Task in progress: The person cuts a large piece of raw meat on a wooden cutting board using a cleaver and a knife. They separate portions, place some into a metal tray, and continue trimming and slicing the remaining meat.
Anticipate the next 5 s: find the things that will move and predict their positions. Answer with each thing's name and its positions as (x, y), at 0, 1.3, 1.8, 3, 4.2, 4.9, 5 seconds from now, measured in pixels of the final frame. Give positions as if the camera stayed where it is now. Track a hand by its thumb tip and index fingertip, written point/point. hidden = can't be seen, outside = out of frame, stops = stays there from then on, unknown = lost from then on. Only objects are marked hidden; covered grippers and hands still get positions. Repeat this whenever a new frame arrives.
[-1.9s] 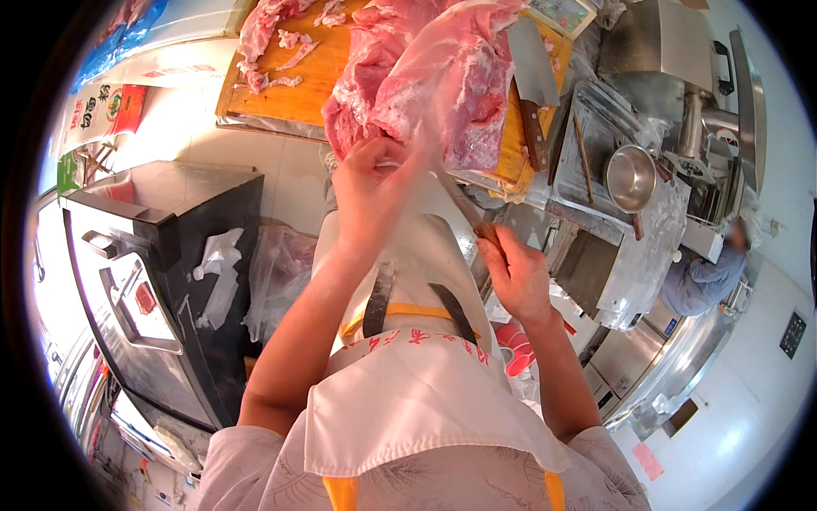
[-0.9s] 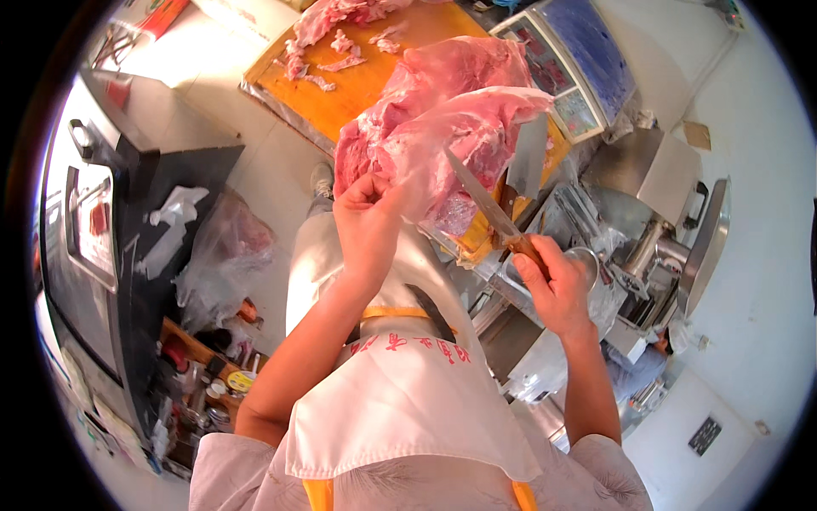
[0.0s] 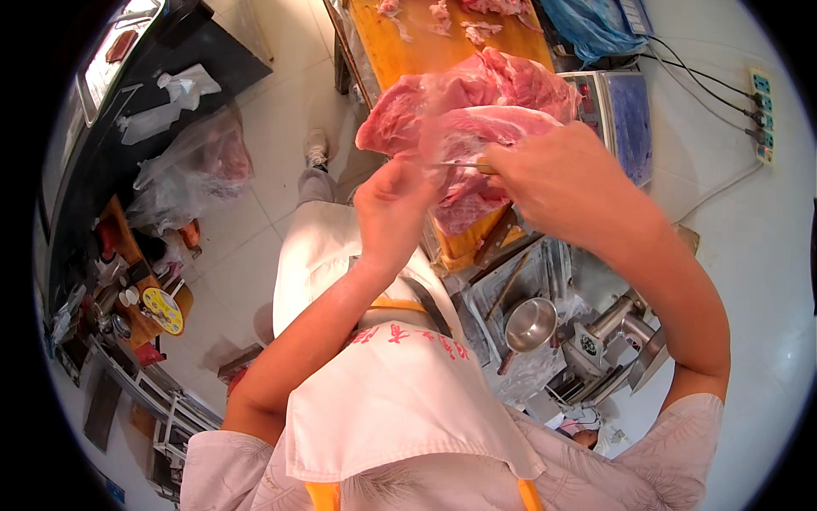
slim pointed knife with wooden handle: (472, 166) (498, 190) (511, 193) (491, 175) hidden (417, 266) (409, 273)
pale strip of pork fat: hidden (402, 175) hidden hidden (418, 183) (421, 191) (417, 193)
left hand: (436, 180)/(426, 187) (391, 188)/(390, 177) (444, 177)/(435, 171) (441, 187)/(436, 184) (426, 196)/(425, 193) (427, 189)/(424, 190) (428, 187)/(423, 188)
right hand: (504, 179)/(500, 167) (532, 212)/(547, 217) (542, 220)/(558, 222) (534, 193)/(532, 185) (469, 260)/(468, 262) (393, 284)/(401, 291) (383, 293)/(391, 299)

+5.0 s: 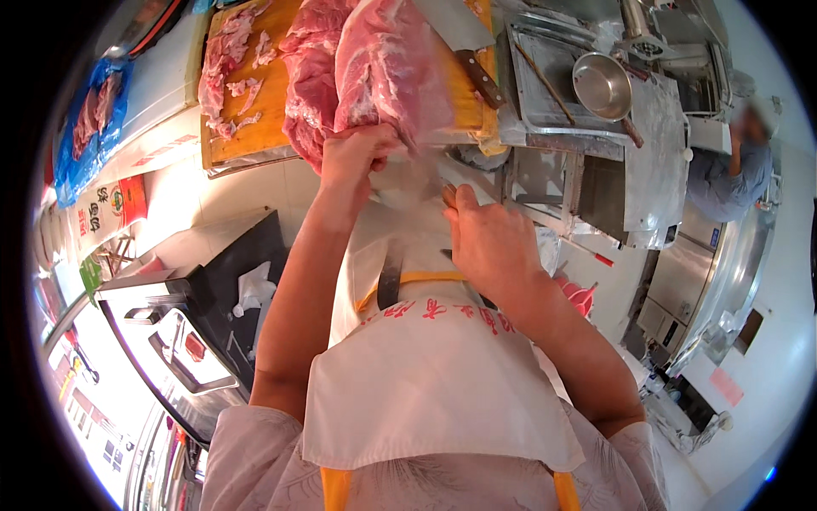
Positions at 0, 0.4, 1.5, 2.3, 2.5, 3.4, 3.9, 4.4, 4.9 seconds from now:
slim pointed knife with wooden handle: (443, 189) (461, 236) (497, 121) (447, 25) (446, 26) hidden hidden hidden hidden
long cut of raw pork with fat layer: (389, 70) (384, 67) (384, 67) (385, 56) (388, 59) (417, 54) (432, 24) (310, 61) (157, 222)
pale strip of pork fat: (389, 143) (368, 128) (214, 77) hidden hidden hidden hidden hidden hidden
left hand: (388, 132)/(387, 136) (358, 115)/(348, 120) (244, 81)/(227, 75) (415, 78)/(326, 56) (417, 66)/(339, 59) (483, 135)/(467, 74) (495, 152)/(481, 96) (302, 126)/(274, 101) (190, 301)/(175, 282)
right hand: (454, 218)/(468, 212) (470, 256)/(481, 247) (516, 176)/(506, 176) (469, 61)/(478, 38) (444, 68)/(440, 58) (435, 49)/(426, 50) outside outside/(292, 2) (119, 204)/(141, 180)

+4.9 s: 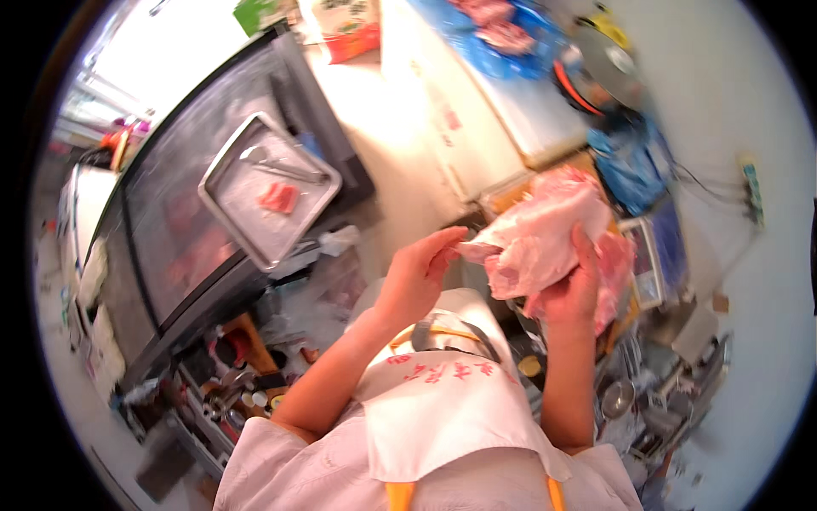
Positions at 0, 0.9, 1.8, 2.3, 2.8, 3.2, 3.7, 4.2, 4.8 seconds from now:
long cut of raw pork with fat layer: (539, 236) (237, 178) (210, 160) (240, 165) (248, 168) (247, 167) (236, 154) stops
metal serving tongs: (283, 166) (283, 166) (283, 166) (283, 166) (283, 166) (280, 166) (293, 168) (300, 172) (293, 175)
left hand: (449, 254)/(459, 233) (228, 215)/(223, 194) (197, 185)/(185, 186) (219, 184)/(218, 184) (227, 182)/(220, 187) (231, 194)/(231, 195) (257, 173)/(255, 167) (267, 149)/(264, 148) (258, 154)/(255, 155)
right hand: (582, 228)/(559, 209) (269, 152)/(264, 121) (239, 130)/(228, 116) (256, 140)/(249, 130) (271, 152)/(269, 144) (286, 176)/(290, 166) (300, 183)/(304, 176) (311, 189)/(316, 181) (310, 191)/(310, 181)

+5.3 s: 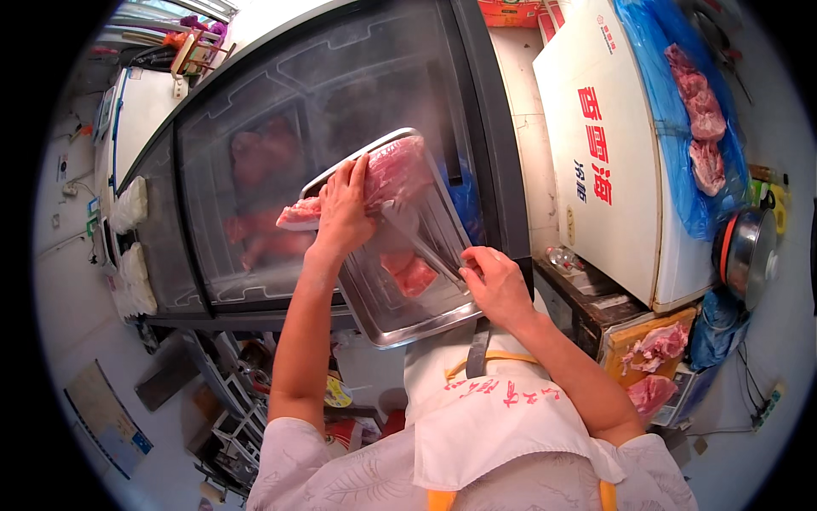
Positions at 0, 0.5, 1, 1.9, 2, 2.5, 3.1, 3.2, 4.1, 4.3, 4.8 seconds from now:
slim pointed knife with wooden handle: hidden hidden hidden hidden hidden (620, 426) (620, 426) (620, 426) (623, 428) (619, 451) (604, 451)
long cut of raw pork with fat layer: (370, 183) (373, 181) (363, 184) (462, 247) (491, 264) (646, 421) stops
rectangular metal tray: (393, 243) (406, 258) stops
metal serving tongs: (428, 249) (429, 251) (464, 218) hidden hidden hidden hidden hidden hidden hidden hidden
left hand: (365, 211)/(363, 157) (365, 198)/(355, 175) (341, 198)/(351, 174) (433, 302)/(437, 236) (455, 316)/(460, 248) (623, 428)/(651, 408) (634, 401)/(652, 400) (635, 411)/(651, 412) (624, 434)/(630, 434) stops
right hand: (465, 272)/(468, 259) (455, 285)/(459, 274) (475, 289)/(481, 277) (575, 250)/(523, 232) (587, 266)/(538, 244) (641, 438)/(652, 420) (607, 439)/(613, 440) (602, 446)/(608, 447) (612, 439)/(611, 437) (604, 462)/(598, 454) (590, 466)/(587, 459)

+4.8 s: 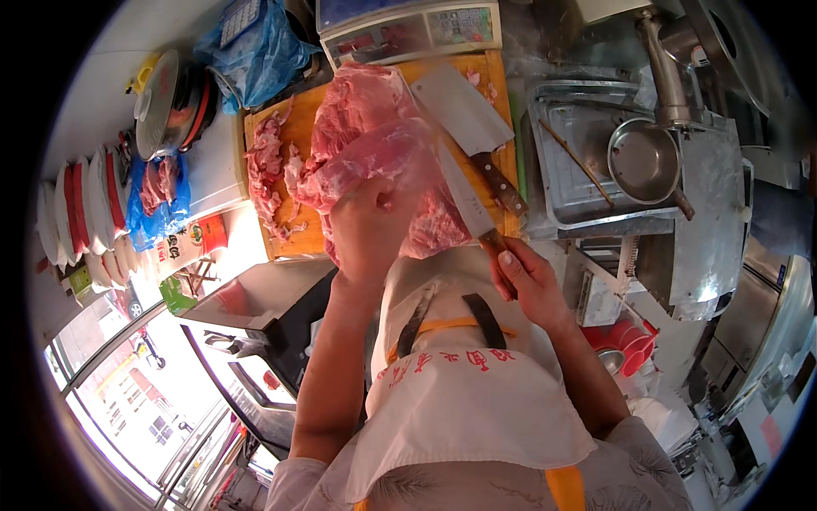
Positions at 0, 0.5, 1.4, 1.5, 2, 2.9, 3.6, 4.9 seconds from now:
slim pointed knife with wooden handle: (475, 215) (451, 238) (467, 234) (460, 237) (449, 245) (442, 260) (438, 258) (424, 257)
left hand: (397, 199)/(390, 191) (391, 204)/(388, 193) (402, 191)/(398, 186) (397, 193)/(394, 187) (393, 199)/(393, 189) (383, 212)/(380, 208) (391, 217)/(387, 211) (367, 213)/(367, 207)
right hand: (504, 252)/(487, 255) (479, 275)/(469, 269) (495, 270)/(486, 279) (488, 274)/(478, 271) (475, 278)/(470, 266) (474, 297)/(476, 286) (458, 298)/(464, 282) (441, 299)/(447, 294)

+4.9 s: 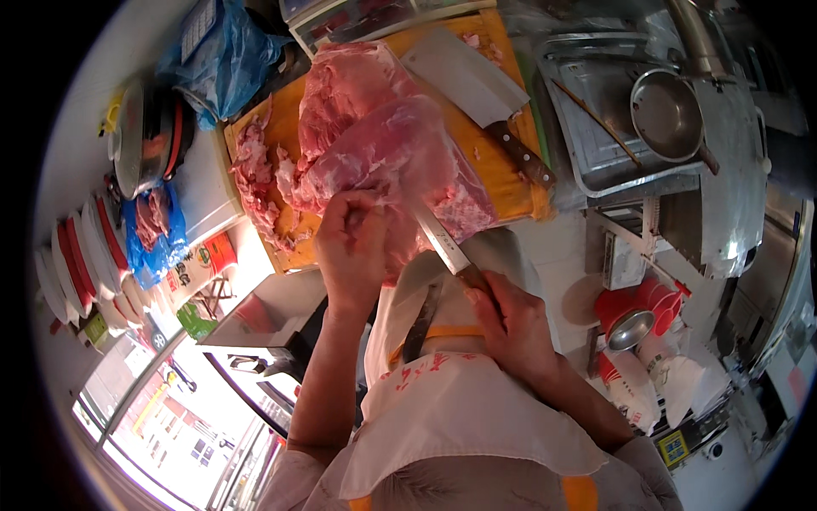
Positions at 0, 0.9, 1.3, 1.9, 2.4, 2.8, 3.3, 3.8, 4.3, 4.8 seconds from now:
slim pointed knife with wooden handle: (449, 250) (409, 267) (395, 251) (389, 255) (397, 258) (402, 273) (403, 279) (421, 278) (460, 234) (478, 220)
long cut of raw pork with fat layer: (370, 153) (380, 147) (378, 140) (382, 144) (379, 147) (376, 152) (374, 155) (356, 167) stops
thin pink sliver of meat membrane: hidden hidden hidden hidden (363, 210) (361, 224) (341, 235) (285, 235) (239, 162) (243, 137)
left hand: (375, 210)/(375, 203) (388, 206)/(385, 196) (376, 208)/(372, 200) (363, 218)/(359, 210) (359, 219)/(352, 215) (350, 241)/(347, 235) (330, 247)/(321, 241) (274, 244)/(278, 227) (240, 178)/(238, 170) (242, 145)/(240, 140)
right hand: (476, 295)/(481, 288) (413, 316)/(424, 310) (393, 311)/(406, 301) (389, 318)/(403, 315) (403, 318)/(414, 313) (409, 327)/(419, 326) (413, 333)/(421, 330) (439, 333)/(442, 320) (476, 299)/(471, 295) (493, 287)/(483, 285)

